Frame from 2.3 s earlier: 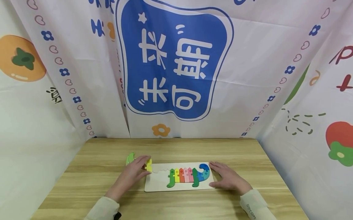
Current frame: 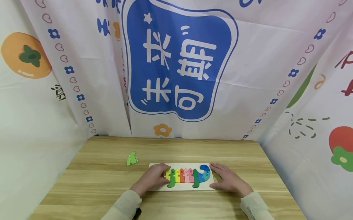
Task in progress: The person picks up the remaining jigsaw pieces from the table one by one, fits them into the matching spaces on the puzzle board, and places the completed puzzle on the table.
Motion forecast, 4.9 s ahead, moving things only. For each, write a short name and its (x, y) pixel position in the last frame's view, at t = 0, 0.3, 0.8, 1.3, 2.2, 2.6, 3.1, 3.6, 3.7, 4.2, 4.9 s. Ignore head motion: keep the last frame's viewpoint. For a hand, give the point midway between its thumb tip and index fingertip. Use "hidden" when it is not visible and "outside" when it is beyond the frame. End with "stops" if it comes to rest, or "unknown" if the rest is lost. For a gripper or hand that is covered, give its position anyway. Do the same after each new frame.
green crocodile head puzzle piece: (132, 159) (132, 159) (132, 159) (132, 159) (134, 160) (135, 160) (138, 162) (141, 163) stops
left hand: (166, 174) (166, 175) (165, 175) (165, 174) (139, 157) (131, 159) (131, 163) (131, 168) (132, 169) (136, 165) (137, 162)

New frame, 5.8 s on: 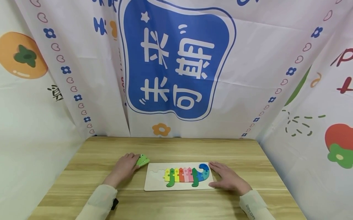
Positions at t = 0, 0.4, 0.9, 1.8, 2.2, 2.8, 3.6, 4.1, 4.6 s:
green crocodile head puzzle piece: (142, 161) (145, 160) (148, 163) (155, 171) (153, 174) (152, 173) (158, 175) (158, 174) hidden
left hand: (135, 160) (138, 159) (141, 162) (148, 170) (148, 172) (146, 172) (152, 172) (153, 172) unknown

